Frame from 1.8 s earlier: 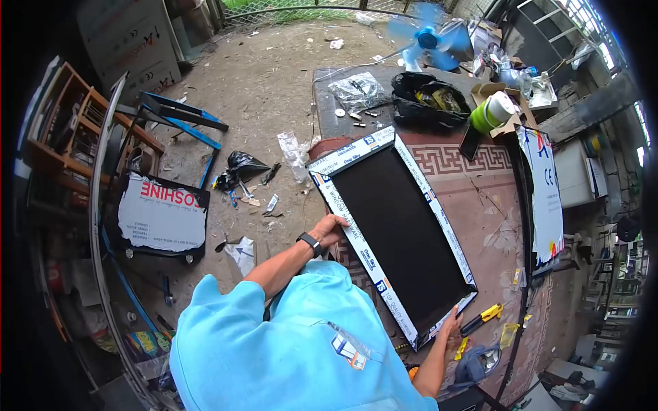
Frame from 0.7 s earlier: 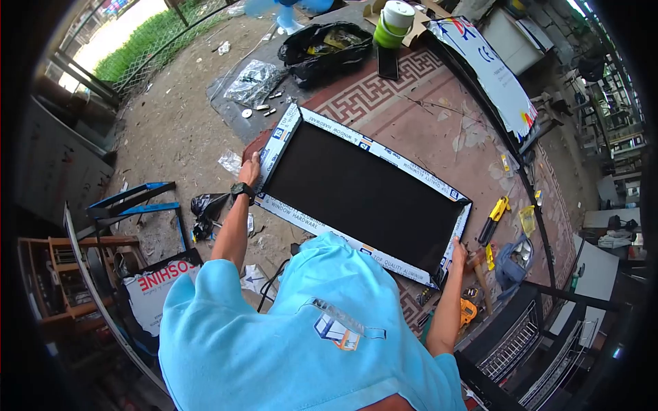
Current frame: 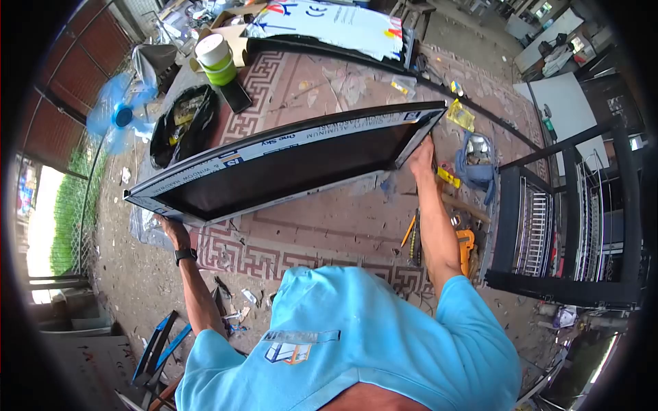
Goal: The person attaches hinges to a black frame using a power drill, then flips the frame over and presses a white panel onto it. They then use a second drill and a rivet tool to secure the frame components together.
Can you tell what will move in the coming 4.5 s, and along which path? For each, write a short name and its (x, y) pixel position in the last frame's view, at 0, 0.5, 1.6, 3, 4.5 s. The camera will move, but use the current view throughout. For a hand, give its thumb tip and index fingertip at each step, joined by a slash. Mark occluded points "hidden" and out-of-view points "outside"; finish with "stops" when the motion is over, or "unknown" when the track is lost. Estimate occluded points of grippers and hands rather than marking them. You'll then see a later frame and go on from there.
black aluminum-framed panel: (288, 167) (280, 162) (308, 208) (268, 248) (351, 200)
left hand: (155, 213)/(161, 202) (132, 159)/(138, 156) (122, 246)/(125, 235) (130, 279)/(142, 285) (421, 177)/(435, 146)
right hand: (425, 130)/(415, 123) (440, 84)/(422, 85) (449, 153)/(449, 144) (444, 144)/(437, 138) (392, 255)/(394, 253)

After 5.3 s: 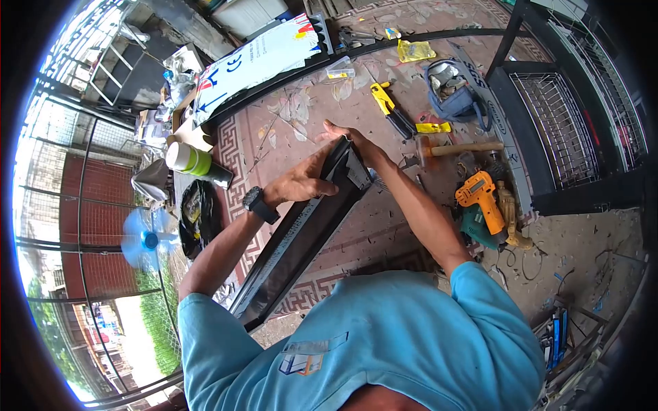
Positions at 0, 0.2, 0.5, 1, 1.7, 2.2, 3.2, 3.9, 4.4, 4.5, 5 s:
black aluminum-framed panel: (298, 236) (297, 234) (294, 231) (296, 236) (292, 240) (288, 237) (295, 232) (292, 234) (296, 236) (302, 235) (315, 240)
left hand: (331, 194)/(346, 148) (326, 188)/(343, 135) (322, 181)/(336, 133) (320, 178)/(318, 127) (322, 174)/(324, 130) (325, 159)/(322, 126) (328, 187)/(335, 132) (312, 171)/(330, 126) (326, 163)/(301, 155) (326, 165)/(301, 158) (341, 170)/(313, 153)
right hand: (328, 123)/(320, 142) (345, 118)/(338, 133) (333, 158)/(343, 133) (329, 147)/(335, 134) (317, 152)/(324, 151) (317, 189)/(320, 176) (329, 156)/(343, 132) (318, 167)/(330, 129) (326, 167)/(331, 148) (328, 172)/(334, 145) (337, 177)/(345, 154)

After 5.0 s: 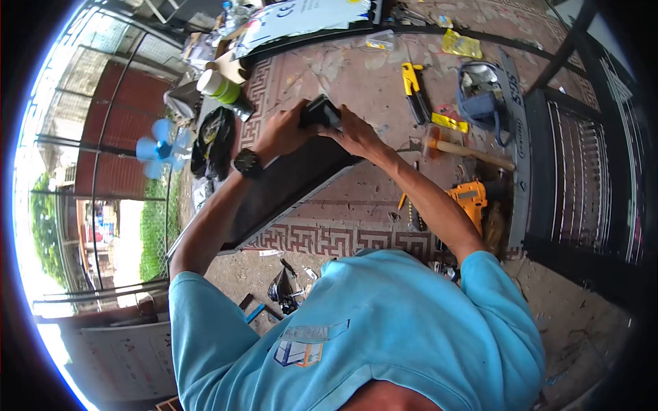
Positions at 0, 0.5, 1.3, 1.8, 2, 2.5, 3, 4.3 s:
black aluminum-framed panel: (283, 183) (280, 181) (269, 177) (272, 184) stops
left hand: (322, 128)/(305, 107) (311, 143)/(346, 113) (302, 126)/(328, 106) (309, 135)/(335, 108) (310, 141)/(338, 106) (299, 149)/(318, 121) (295, 162)/(305, 130) (303, 146)/(318, 133)
right hand: (320, 133)/(340, 116) (322, 139)/(340, 122) (453, 210)/(477, 198) (461, 213)/(491, 203) (459, 214)/(490, 205) (451, 217)/(481, 206) (322, 145)/(344, 109) (335, 124)/(347, 119)

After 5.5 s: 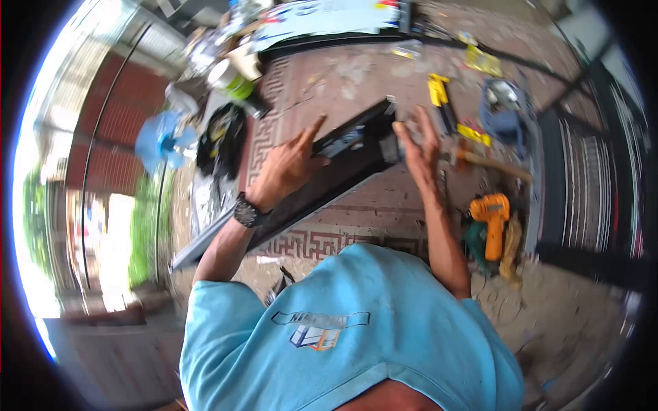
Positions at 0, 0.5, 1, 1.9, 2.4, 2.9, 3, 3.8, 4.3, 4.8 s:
black aluminum-framed panel: (303, 190) (279, 208) (248, 207) (287, 166) (236, 201) (233, 202) (232, 201) (215, 198) stops
left hand: (324, 161)/(325, 121) (201, 279)/(196, 279) (176, 245)/(187, 237) (194, 210)/(193, 200) (197, 202)/(198, 204) (205, 198)/(202, 206) (207, 198)/(202, 206) (198, 214)/(198, 201) stops
right hand: (396, 126)/(415, 108) (377, 101)/(380, 96) (400, 95)/(402, 91) (448, 35)/(445, 39) (211, 209)/(194, 186) (216, 205)/(207, 195) (213, 203)/(206, 195) (201, 207)/(200, 198) (203, 204)/(203, 194) (206, 206)/(204, 197)

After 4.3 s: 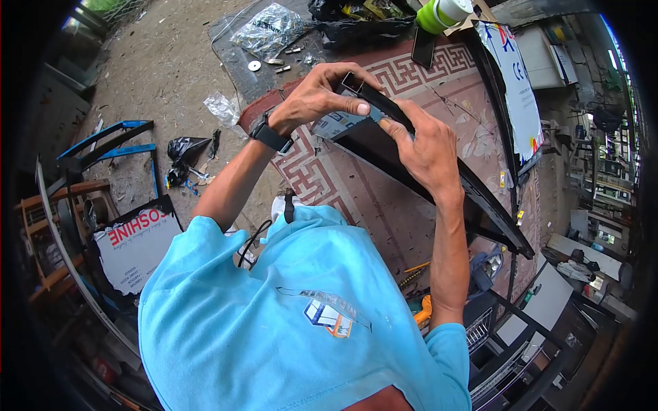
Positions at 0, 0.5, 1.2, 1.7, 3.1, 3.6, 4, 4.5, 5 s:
black aluminum-framed panel: (437, 175) (437, 181) (470, 199) (434, 176) (451, 171) (438, 159) (440, 163) (436, 175) (438, 175)
orange cordless drill: (424, 311) (424, 311) (424, 311) (424, 311) (429, 305) (450, 291) (467, 274) (460, 274) (460, 274)
left hand: (370, 113)/(377, 89) (367, 116)/(373, 92) (364, 97)/(338, 67) (390, 105)/(343, 74) (368, 81)/(387, 59) (359, 73)/(358, 48) (356, 87)/(369, 61) (377, 86)/(371, 63) (384, 80)/(319, 38)
right hand: (390, 120)/(397, 107) (387, 127)/(392, 109) (394, 122)/(401, 112) (428, 156)/(441, 138) (414, 312)/(432, 316) (435, 304)/(452, 300) (460, 271)/(469, 280) (390, 311)/(420, 318) (414, 307)/(430, 313)

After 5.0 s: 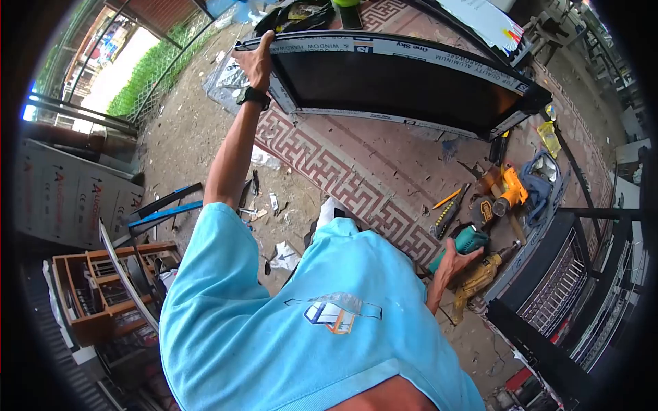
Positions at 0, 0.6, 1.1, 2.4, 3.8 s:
black aluminum-framed panel: (391, 84) (349, 63) (288, 42) (263, 48) (261, 50)
green corded drill: (464, 245) (382, 201) (387, 175) outside outside
left hand: (273, 40)/(237, 47) (270, 38)/(231, 52) (265, 45)/(250, 42) (256, 56)/(259, 50) (260, 56)/(260, 48)
right hand: (452, 239)/(484, 246) (379, 229)/(404, 196) (388, 215)/(413, 189) outside outside

